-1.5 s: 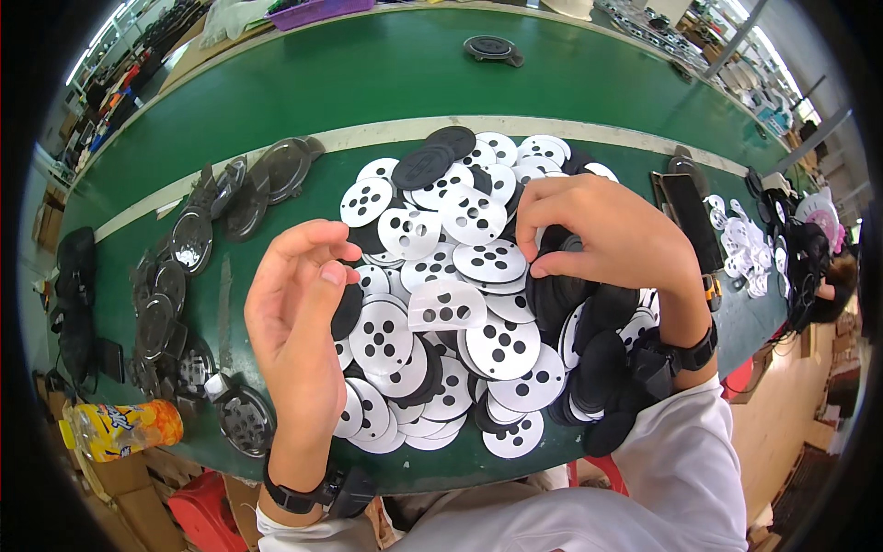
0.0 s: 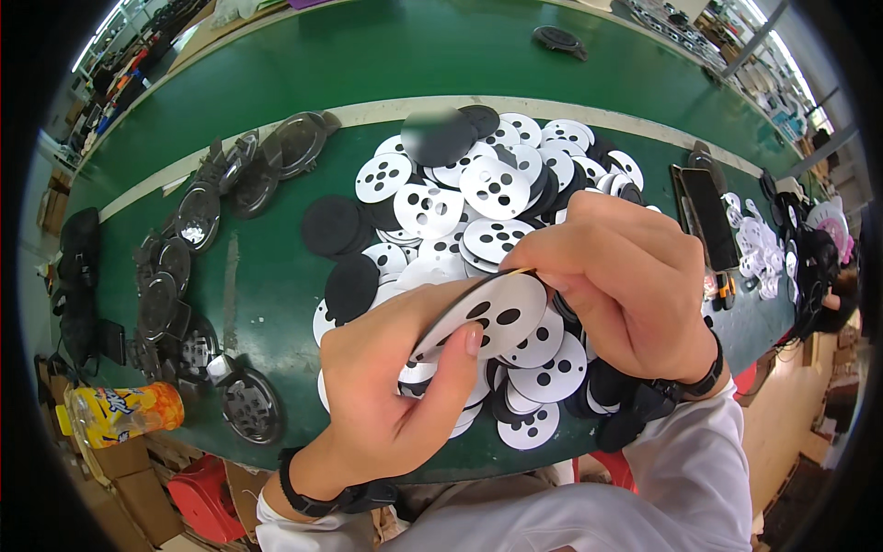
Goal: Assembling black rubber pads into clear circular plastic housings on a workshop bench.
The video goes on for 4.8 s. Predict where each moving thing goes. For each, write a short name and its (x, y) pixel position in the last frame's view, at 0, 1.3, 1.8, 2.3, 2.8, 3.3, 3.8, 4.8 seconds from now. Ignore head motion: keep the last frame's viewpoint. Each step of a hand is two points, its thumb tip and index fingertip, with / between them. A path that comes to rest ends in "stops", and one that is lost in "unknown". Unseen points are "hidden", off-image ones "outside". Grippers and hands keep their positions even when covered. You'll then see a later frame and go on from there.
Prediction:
black rubber pad: (483, 316) (492, 331) (456, 342) (475, 326) (483, 328) (479, 327) (463, 318) hidden
white perforated backing paper: (490, 320) (500, 336) (466, 356) (476, 333) (487, 332) (482, 330) (466, 334) hidden
wooden toothpick: (526, 270) (507, 305) (509, 299) (511, 292) (513, 285) (517, 285) hidden hidden
left hand: (462, 333)/(470, 296) (464, 345)/(486, 318) (452, 350)/(469, 321) (436, 323)/(484, 295) (465, 341)/(478, 302) (460, 338)/(478, 304) (451, 329)/(466, 289) (441, 311)/(450, 270)
right hand: (557, 269)/(536, 258) (548, 321)/(533, 275) (508, 342)/(499, 306) (489, 310)/(508, 267) (535, 266)/(528, 267) (534, 271)/(531, 268) (496, 307)/(512, 283) (586, 196)/(549, 224)

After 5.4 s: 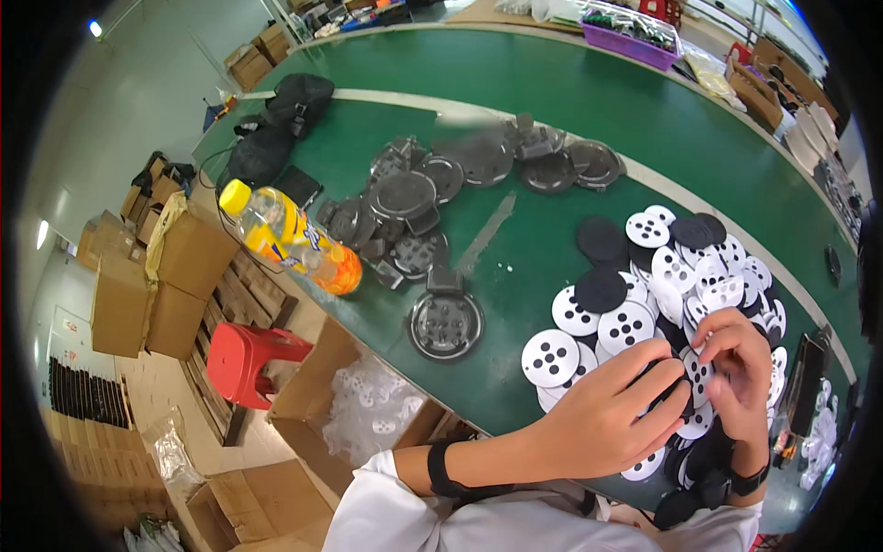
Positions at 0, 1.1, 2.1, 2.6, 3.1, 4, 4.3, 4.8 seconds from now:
black rubber pad: hidden (715, 337) (692, 329) (699, 341) (678, 340) (668, 360) (661, 369) (656, 369)
smoky clear plastic housing: (446, 322) (602, 261) (662, 315) (663, 319) (658, 329) (649, 363) stops
left hand: (666, 420)/(684, 390) (566, 261)/(558, 243) (608, 230)/(682, 269) (637, 236)/(714, 287) (612, 218)/(711, 292) (640, 253)/(714, 346) (629, 241)/(718, 322) (634, 245)/(714, 328)
right hand: (707, 380)/(704, 359) (762, 346)/(724, 325) (738, 367)/(706, 324) (774, 375)/(715, 339) (757, 354)/(688, 340) (701, 386)/(682, 339) (685, 398)/(678, 349) (663, 410)/(672, 353)

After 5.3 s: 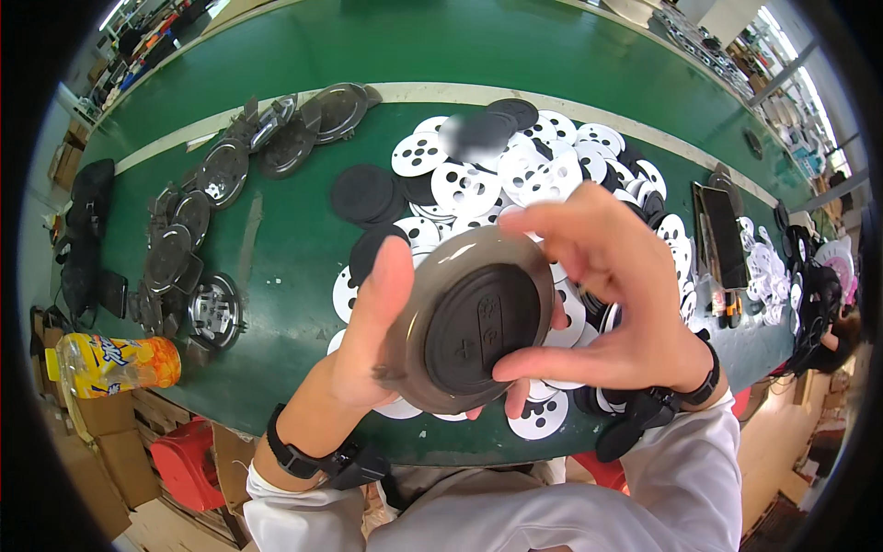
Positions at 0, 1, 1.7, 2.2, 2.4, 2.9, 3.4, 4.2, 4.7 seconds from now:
black rubber pad: (481, 328) (699, 121) stops
smoky clear plastic housing: (466, 322) (699, 124) stops
black rubber pad: hidden (538, 225) (499, 270) (490, 278) (492, 281) (498, 295) (504, 287) (470, 234) (497, 258)
white perforated backing paper: hidden (538, 225) (499, 270) (490, 278) (493, 283) (504, 301) (498, 307) hidden hidden
wooden toothpick: hidden hidden hidden (553, 243) (550, 243) (549, 268) hidden hidden hidden
left hand: (346, 213)/(547, 268) (414, 215)/(423, 219) (460, 230)/(491, 230) (485, 285)/(482, 243) (488, 295)/(486, 255) (483, 300)/(492, 267) (511, 308)/(513, 279) (395, 209)/(429, 202) (440, 215)/(407, 151)
right hand: (504, 356)/(490, 258) (536, 247)/(526, 203) (534, 328)/(525, 298) (568, 242)/(550, 233) (570, 244)/(556, 235) (567, 265)/(559, 251) (535, 309)/(535, 272) (591, 215)/(559, 233) (542, 318)/(524, 259)

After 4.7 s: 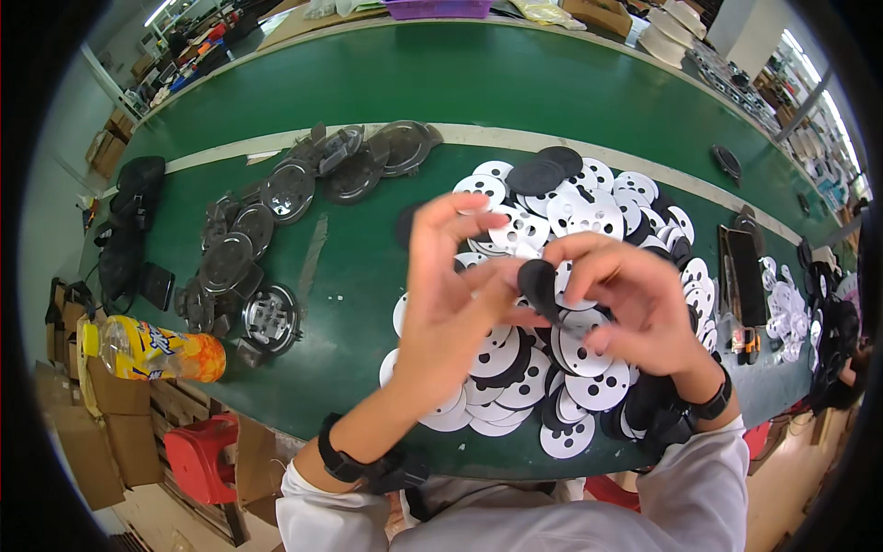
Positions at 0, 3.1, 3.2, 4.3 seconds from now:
black rubber pad: (549, 293) (841, 358) (842, 355) (603, 267)
smoky clear plastic housing: (353, 177) (454, 177) (458, 193) (559, 249)
left hand: (507, 255)/(478, 198) (477, 232)/(499, 200) (483, 242)/(504, 209) (554, 326)/(551, 237)
right hand: (582, 343)/(571, 294) (830, 393)/(829, 362) (832, 390)/(831, 358) (607, 319)/(594, 251)

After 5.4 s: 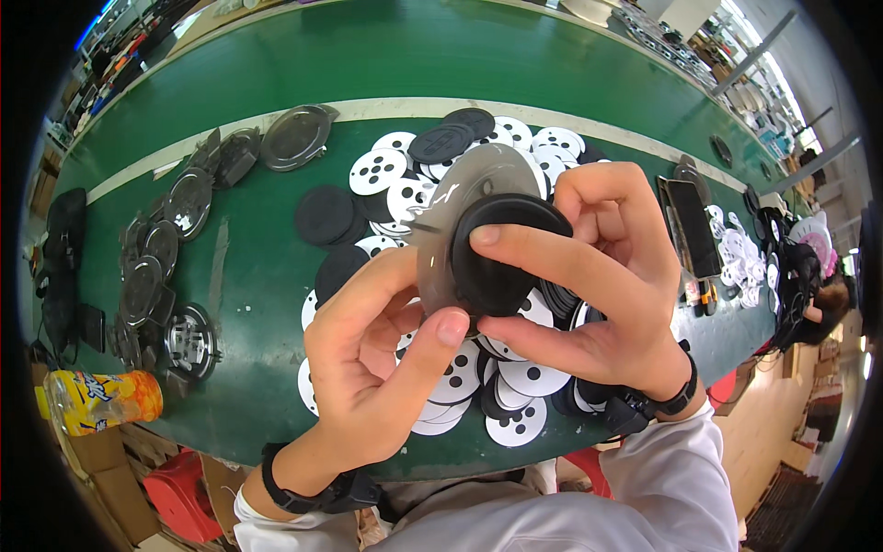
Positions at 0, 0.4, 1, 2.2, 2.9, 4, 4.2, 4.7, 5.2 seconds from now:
black rubber pad: (508, 254) (495, 255) (492, 314) hidden hidden hidden hidden hidden hidden
smoky clear plastic housing: (480, 235) (473, 246) (491, 308) hidden hidden hidden hidden hidden hidden
clear plastic bag of pads: (589, 433) (589, 433) (589, 433) (589, 433) (536, 411) (543, 423) (543, 423) (543, 418) (564, 410)
grey-green woven sack: (766, 529) (766, 529) (766, 529) (766, 529) (766, 529) (601, 511) (580, 521) (610, 520) (610, 520)
left hand: (453, 320)/(449, 249) (436, 314)/(430, 227) (414, 303)/(402, 202) (521, 417)/(540, 394) (515, 369)/(547, 363) (576, 410)/(601, 367) (587, 400)/(619, 358) (600, 385)/(632, 339) (611, 417)/(641, 326)
right hand: (495, 324)/(502, 232) (499, 311)/(489, 245) (543, 294)/(576, 290) (757, 408)/(753, 393) (500, 425)/(501, 416) (531, 521)/(535, 519) (524, 548)/(528, 547) (538, 445)/(545, 444) (583, 428)/(590, 425)

